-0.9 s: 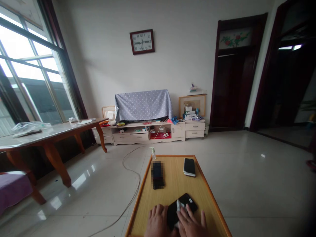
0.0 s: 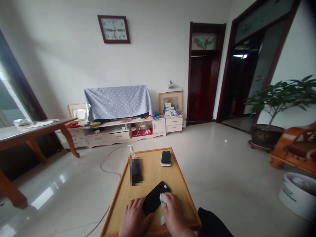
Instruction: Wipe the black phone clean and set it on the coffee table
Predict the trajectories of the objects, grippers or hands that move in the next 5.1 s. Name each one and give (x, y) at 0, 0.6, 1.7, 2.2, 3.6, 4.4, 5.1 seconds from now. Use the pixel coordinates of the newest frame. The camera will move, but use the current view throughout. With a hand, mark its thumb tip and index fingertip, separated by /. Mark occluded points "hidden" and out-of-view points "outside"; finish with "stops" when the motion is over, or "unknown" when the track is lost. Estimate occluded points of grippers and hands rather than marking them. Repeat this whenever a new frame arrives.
black phone: (155, 198) (156, 193) (160, 167) (166, 158) stops
crumpled white wipe: (163, 204) (167, 201) (170, 182) (172, 169) (172, 169) (161, 180) (159, 180)
left hand: (149, 215)/(146, 199) (151, 205)/(150, 205) (159, 168)/(159, 172) (165, 156)/(165, 162) unknown
right hand: (167, 205)/(162, 195) (171, 200)/(165, 198) (168, 169)/(168, 177) (172, 159)/(171, 164) (173, 160)/(171, 164) (161, 180)/(160, 181) (161, 179)/(160, 181)

